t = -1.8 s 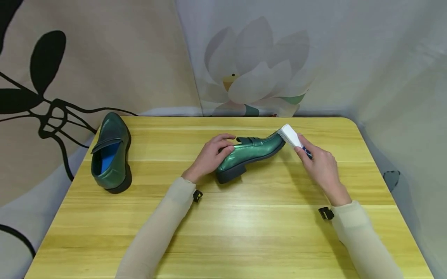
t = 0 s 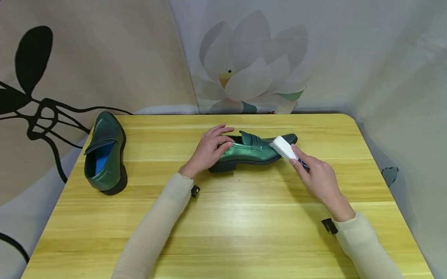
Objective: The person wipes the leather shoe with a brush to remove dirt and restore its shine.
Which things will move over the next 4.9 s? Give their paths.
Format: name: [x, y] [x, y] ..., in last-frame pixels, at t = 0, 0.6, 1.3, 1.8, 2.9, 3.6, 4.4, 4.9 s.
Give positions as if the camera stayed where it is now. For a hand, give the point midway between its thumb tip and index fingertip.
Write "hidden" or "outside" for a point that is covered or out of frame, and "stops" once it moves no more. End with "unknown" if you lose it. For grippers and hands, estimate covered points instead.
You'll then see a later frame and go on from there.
white shoe brush with blue handle: [288, 151] [303, 137] [293, 152] [305, 139] [302, 145] [273, 162] [306, 148] [303, 147]
right hand: [290, 153] [303, 136] [293, 154] [306, 139] [302, 147] [276, 163] [306, 150] [304, 148]

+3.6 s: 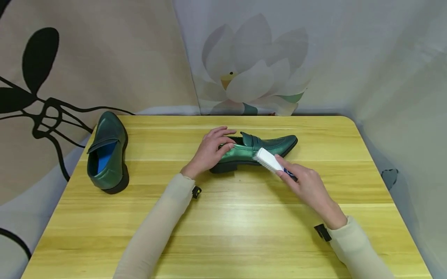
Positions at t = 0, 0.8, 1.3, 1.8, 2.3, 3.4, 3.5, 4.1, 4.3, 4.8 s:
white shoe brush with blue handle: [273, 163] [305, 150] [302, 148] [296, 149] [274, 156] [252, 132] [253, 133] [266, 161] [265, 155] [253, 131]
left hand: [230, 145] [233, 154] [235, 157] [234, 152] [232, 148] stops
right hand: [276, 164] [306, 151] [303, 149] [295, 150] [275, 158] [253, 133] [254, 134] [268, 164] [266, 159] [253, 131]

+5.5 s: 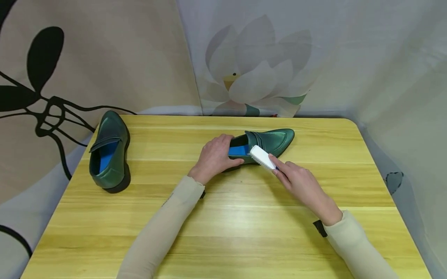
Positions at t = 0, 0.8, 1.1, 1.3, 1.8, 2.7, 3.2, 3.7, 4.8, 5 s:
white shoe brush with blue handle: [266, 160] [259, 131] [265, 142] [270, 154] [268, 146] [273, 153] [265, 137] [279, 138] [298, 134] [286, 141]
right hand: [269, 163] [260, 132] [267, 145] [272, 158] [269, 148] [275, 157] [266, 140] [280, 141] [297, 140] [286, 146]

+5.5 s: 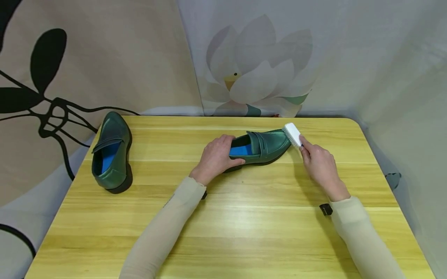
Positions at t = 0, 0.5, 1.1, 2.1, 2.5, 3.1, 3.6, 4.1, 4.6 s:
white shoe brush with blue handle: [295, 137] [287, 138] [288, 144] [279, 145] [303, 137] [302, 133] [281, 135] [309, 135] [304, 133]
right hand: [296, 142] [288, 142] [289, 148] [281, 148] [303, 142] [302, 138] [283, 139] [309, 139] [305, 137]

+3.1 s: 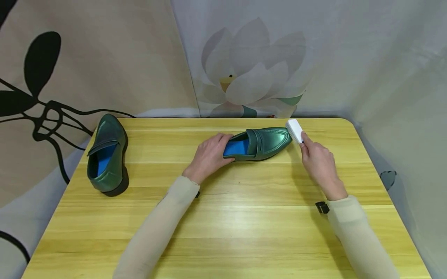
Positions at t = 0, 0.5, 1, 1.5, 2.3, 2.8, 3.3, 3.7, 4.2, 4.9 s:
white shoe brush with blue handle: [298, 133] [277, 135] [304, 136] [299, 133] [282, 138] [275, 149] [276, 148] [285, 143] [258, 141] [255, 136]
right hand: [297, 138] [278, 139] [305, 139] [300, 137] [284, 142] [277, 153] [279, 153] [286, 148] [261, 145] [256, 140]

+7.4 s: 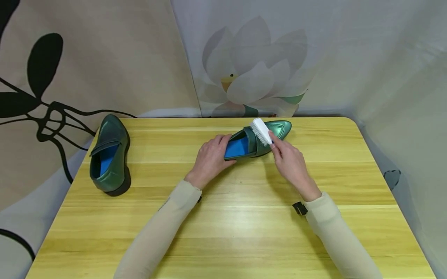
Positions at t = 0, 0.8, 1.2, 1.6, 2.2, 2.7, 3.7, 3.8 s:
green leather loafer: [249, 143] [250, 142] [250, 142] [250, 142] [250, 142] [256, 136] stops
white shoe brush with blue handle: [264, 134] [278, 134] [292, 131] [288, 131] [305, 129] [310, 127] [305, 129] [305, 129]
right hand: [266, 138] [280, 138] [292, 135] [291, 135] [306, 133] [311, 132] [307, 134] [307, 135]

